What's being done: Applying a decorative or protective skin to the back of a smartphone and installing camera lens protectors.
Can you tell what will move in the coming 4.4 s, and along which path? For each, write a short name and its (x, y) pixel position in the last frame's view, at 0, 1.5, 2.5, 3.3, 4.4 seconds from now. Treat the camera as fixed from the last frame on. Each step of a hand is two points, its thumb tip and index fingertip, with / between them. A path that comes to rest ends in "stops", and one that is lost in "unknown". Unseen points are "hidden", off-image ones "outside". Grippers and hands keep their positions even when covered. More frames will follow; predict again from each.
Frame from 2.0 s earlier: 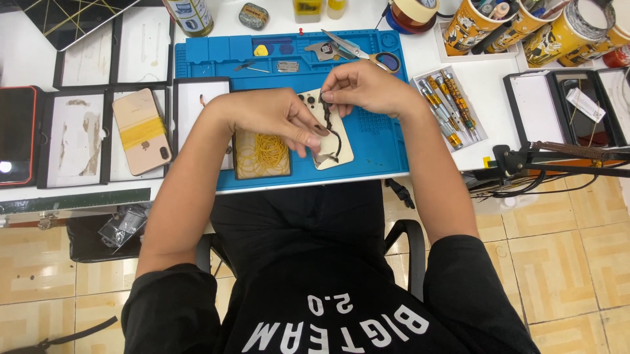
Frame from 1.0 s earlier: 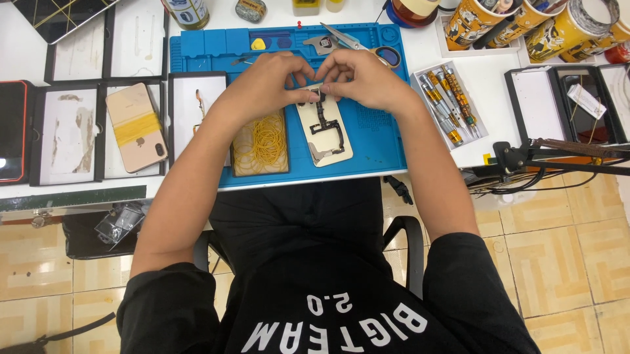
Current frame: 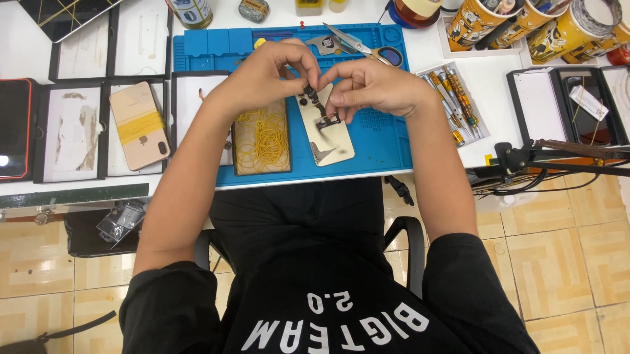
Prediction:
left hand: (309, 80)/(317, 87) (319, 100)/(318, 76) (322, 127)/(329, 115) (334, 128)/(331, 117) (318, 128)/(321, 122)
right hand: (332, 102)/(314, 92) (326, 105)/(336, 96) (336, 103)/(344, 96) (328, 87)/(328, 88) (320, 92)/(321, 84)

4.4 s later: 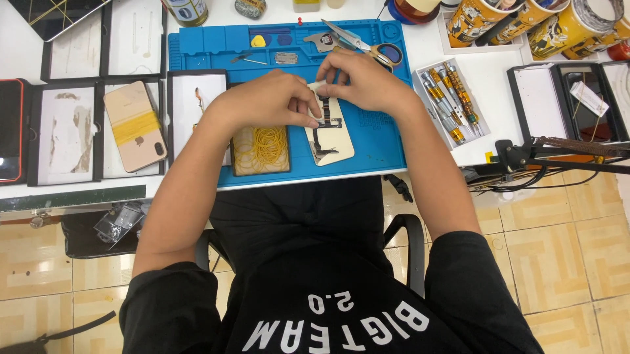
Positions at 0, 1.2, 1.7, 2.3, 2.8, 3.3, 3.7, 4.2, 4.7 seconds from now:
cream triple-camera smartphone: (327, 124) (327, 124) (321, 110) (326, 109) (330, 109) (328, 109) (324, 113) (327, 112) (311, 147)
black flex cable: (327, 122) (328, 116) (323, 110) (331, 103) (334, 108) (334, 109) (326, 112) (327, 110) (321, 147)
left hand: (317, 128)/(321, 122) (366, 149)/(327, 117) (355, 135)/(320, 108) (354, 146)/(323, 113) (274, 112)/(270, 109) (258, 98)/(262, 102) (246, 99)/(255, 106) (254, 96)/(256, 96) (271, 89)/(272, 79)
right hand: (319, 91)/(320, 82) (326, 95)/(327, 77) (325, 97)/(331, 94) (330, 106)/(329, 91) (332, 108)/(331, 90) (331, 111)/(332, 89) (325, 114)/(325, 85) (328, 113)/(330, 79) (317, 156)/(308, 88)

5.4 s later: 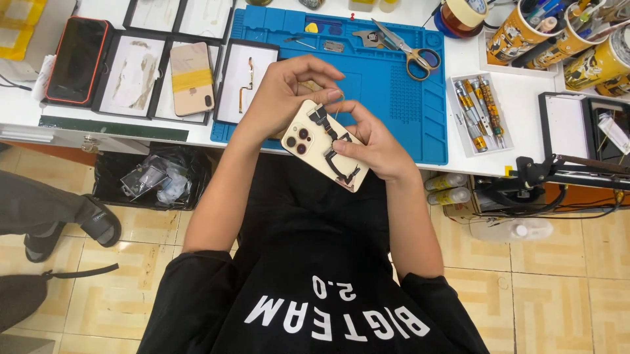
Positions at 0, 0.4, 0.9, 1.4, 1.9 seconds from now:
cream triple-camera smartphone: (327, 146) (332, 148) (358, 132) (330, 154) (330, 144)
black flex cable: (336, 143) (343, 146) (365, 130) (337, 150) (337, 140)
single yellow rubber band: (340, 102) (337, 100) (351, 118) (327, 146) (325, 135)
left hand: (339, 94)/(341, 77) (330, 83)/(331, 61) (338, 123)/(335, 103) (325, 150)/(317, 141) (345, 128)/(333, 126)
right hand: (334, 145)/(328, 113) (340, 145)/(341, 124) (365, 130)/(369, 110) (334, 155)/(347, 126) (341, 140)/(344, 114)

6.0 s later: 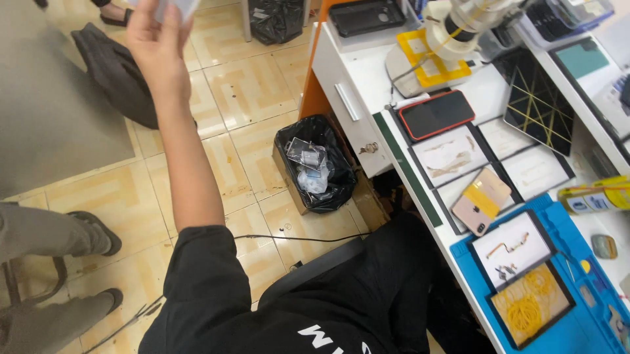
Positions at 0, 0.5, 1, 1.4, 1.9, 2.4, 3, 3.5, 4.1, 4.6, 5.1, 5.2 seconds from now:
cream triple-camera smartphone: hidden outside outside outside outside outside outside outside outside outside outside (622, 351)
black flex cable: hidden outside outside outside outside outside outside outside outside outside outside (629, 350)
single yellow rubber band: hidden hidden outside outside outside outside outside outside outside outside outside (618, 341)
white protector sleeve: (172, 8) outside outside outside stops
left hand: (178, 8)/outside (556, 254)/(577, 217) outside outside outside outside (612, 349)/(581, 343) outside outside outside outside outside

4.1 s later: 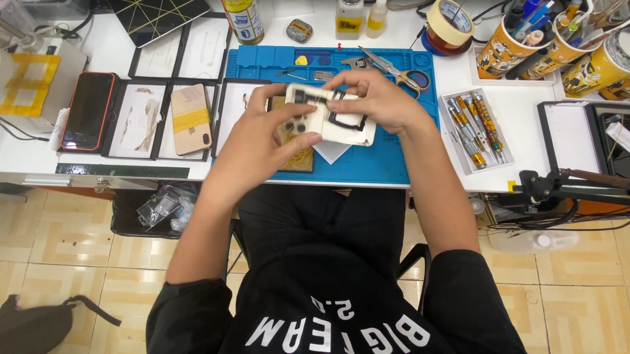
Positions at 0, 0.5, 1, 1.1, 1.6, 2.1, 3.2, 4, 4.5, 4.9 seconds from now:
cream triple-camera smartphone: (330, 115) (318, 95) (328, 91) (321, 101) (293, 127) (294, 130) (295, 131) (204, 80) (198, 84) (203, 95)
black flex cable: (330, 104) (324, 87) (332, 83) (323, 95) (297, 124) (299, 128) (301, 129) (207, 77) (204, 81) (208, 91)
black tray of yellow rubber bands: (297, 155) (297, 155) (297, 155) (297, 155) (273, 137) (279, 136) (291, 136) (201, 84) (197, 86) (203, 98)
single yellow rubber band: (323, 117) (316, 97) (319, 89) (309, 99) (283, 124) (282, 127) (289, 127) (192, 77) (193, 78) (195, 83)
white protector sleeve: (333, 148) (333, 148) (333, 148) (333, 148) (333, 148) (333, 148) (333, 148) (333, 148) (333, 148) (363, 120)
left hand: (320, 140)/(313, 111) (326, 116)/(323, 88) (301, 161)/(286, 140) (306, 168)/(289, 149) (309, 171)/(271, 145) (311, 167)/(281, 138) (305, 162)/(299, 146) (216, 114)/(209, 101) (223, 113)/(201, 91) (367, 138)/(331, 114)
right hand: (329, 104)/(321, 91) (323, 89)/(323, 76) (328, 81)/(332, 72) (319, 96)/(324, 80) (281, 141)/(300, 110) (315, 129)/(304, 121) (345, 142)/(338, 134) (209, 94)/(213, 87) (329, 117)/(334, 113) (392, 128)/(394, 124)

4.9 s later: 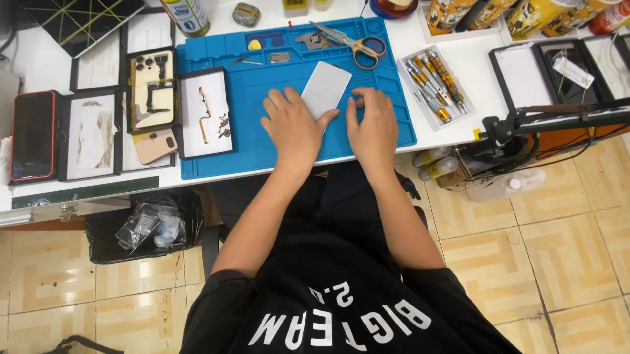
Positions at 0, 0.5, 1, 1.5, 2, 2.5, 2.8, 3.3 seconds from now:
white protector sleeve: (323, 92) (348, 112) (327, 153) (300, 173) (183, 217) (145, 228) (168, 222) (168, 222)
dark glossy protector sheet: hidden hidden hidden (359, 130) (375, 126) (373, 127) (348, 139) (326, 143)
left hand: (332, 113)/(292, 96) (348, 134)/(339, 105) (319, 158)/(309, 159) (289, 181)/(283, 178) (176, 224)/(185, 223) (179, 235)/(168, 233) (226, 211)/(229, 230) (329, 145)/(318, 113)
right hand: (354, 99)/(355, 94) (380, 89)/(384, 73) (369, 115)/(362, 118) (386, 110)/(381, 113) (406, 108)/(404, 116) (405, 105)/(404, 111) (387, 111)/(383, 117) (451, 154)/(449, 141)

